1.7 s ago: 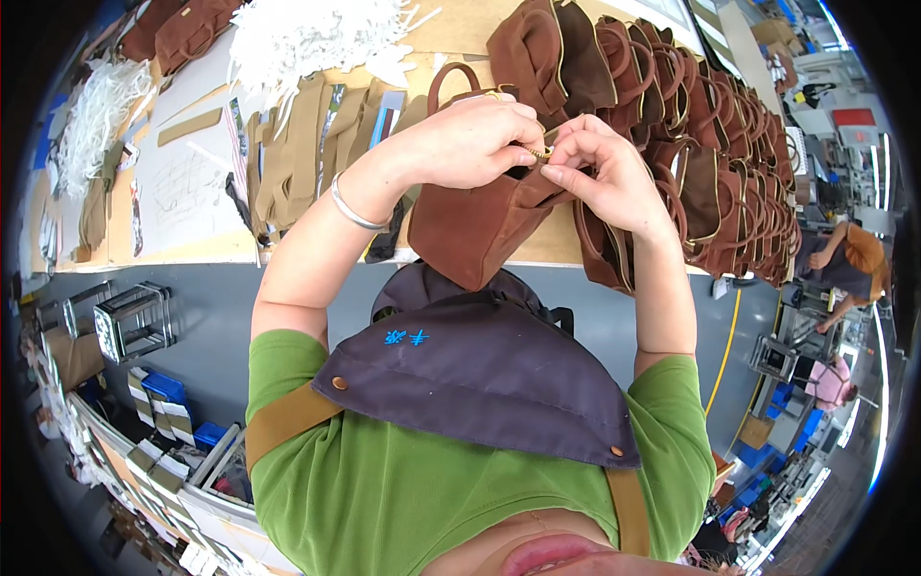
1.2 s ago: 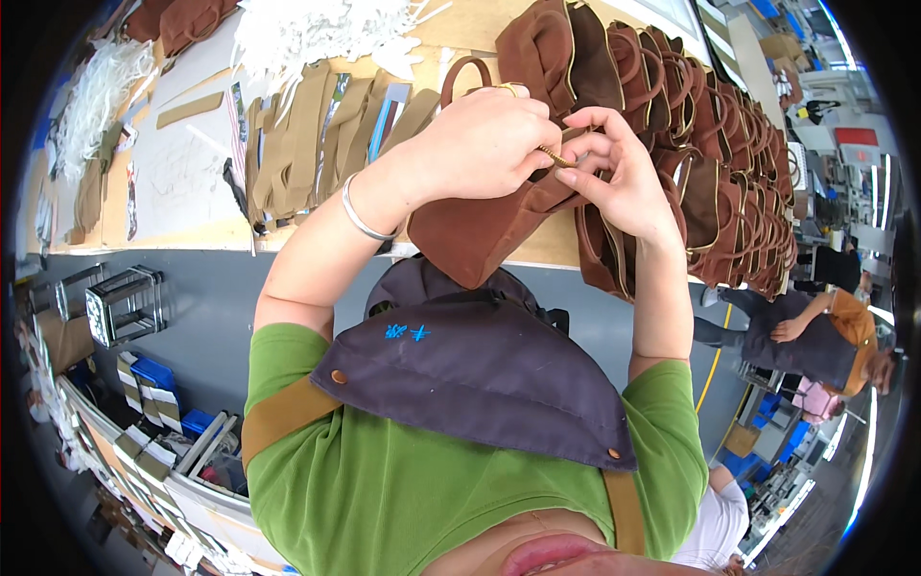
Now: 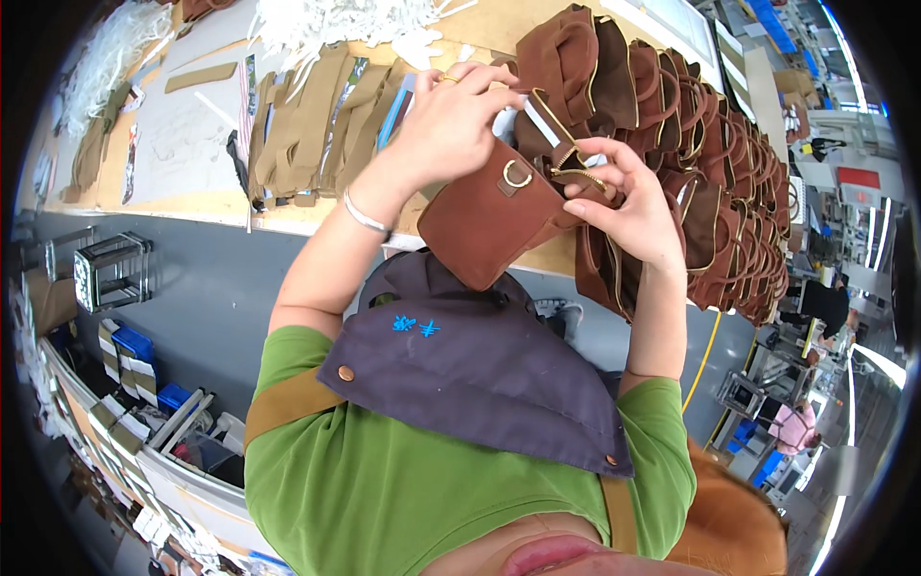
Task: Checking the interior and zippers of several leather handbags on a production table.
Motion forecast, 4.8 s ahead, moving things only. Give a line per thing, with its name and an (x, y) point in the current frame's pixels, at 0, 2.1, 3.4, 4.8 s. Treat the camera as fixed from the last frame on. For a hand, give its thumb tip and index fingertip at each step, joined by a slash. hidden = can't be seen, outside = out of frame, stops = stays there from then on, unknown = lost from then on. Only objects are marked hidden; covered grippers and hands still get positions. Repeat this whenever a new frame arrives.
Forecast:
brown leather handbag with gold zipper: (501, 192) (533, 168) (521, 195) (519, 194)
left hand: (481, 124)/(512, 114) (520, 226)/(521, 218) (500, 196)/(492, 184) (491, 183)/(488, 174)
right hand: (572, 200)/(581, 159) (543, 213)/(541, 204) (529, 200)/(517, 195) (529, 183)/(530, 157)

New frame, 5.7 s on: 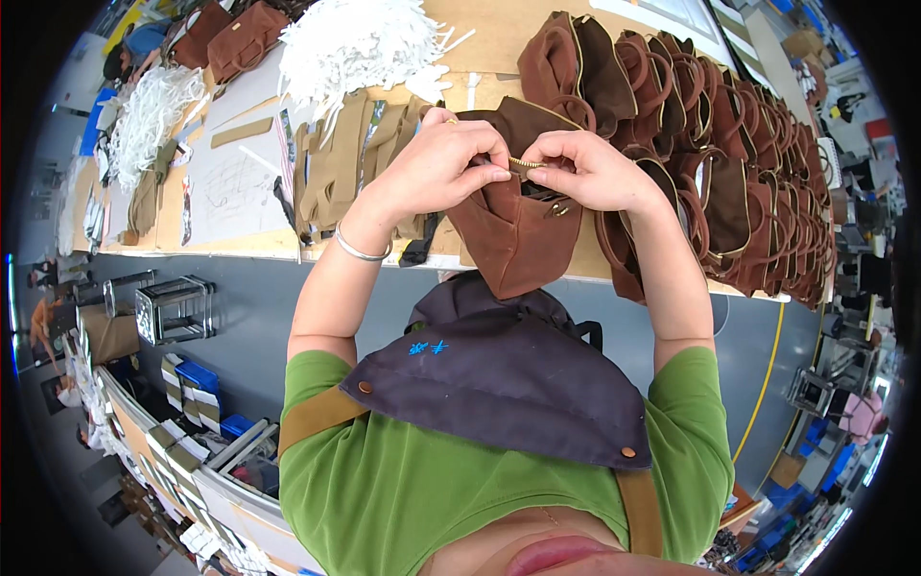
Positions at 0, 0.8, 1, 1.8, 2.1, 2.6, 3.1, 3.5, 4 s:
left hand: (502, 177)/(492, 172) (504, 181)/(493, 175) (505, 180)/(492, 177) (508, 181)/(493, 178) (511, 177)/(498, 174) (484, 184)/(484, 180) (489, 191)/(485, 184) stops
right hand: (530, 177)/(526, 172) (531, 180)/(528, 171) (531, 180)/(529, 173) (534, 186)/(530, 179) (532, 188)/(530, 181) (517, 211)/(534, 185) (498, 214)/(514, 211) (500, 206)/(515, 208) (515, 223)/(532, 190)

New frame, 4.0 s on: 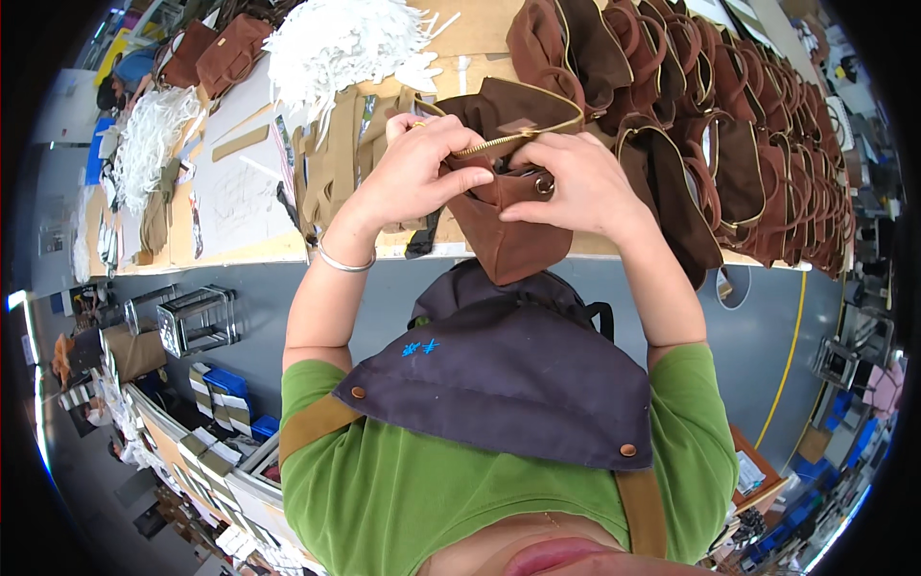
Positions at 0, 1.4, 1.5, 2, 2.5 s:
brown leather handbag with gold zipper: (505, 180) (505, 197) stops
right hand: (509, 207)/(524, 171) (538, 168)/(534, 164) (538, 168)/(532, 165) (542, 174)/(531, 168) (529, 171)/(528, 170)

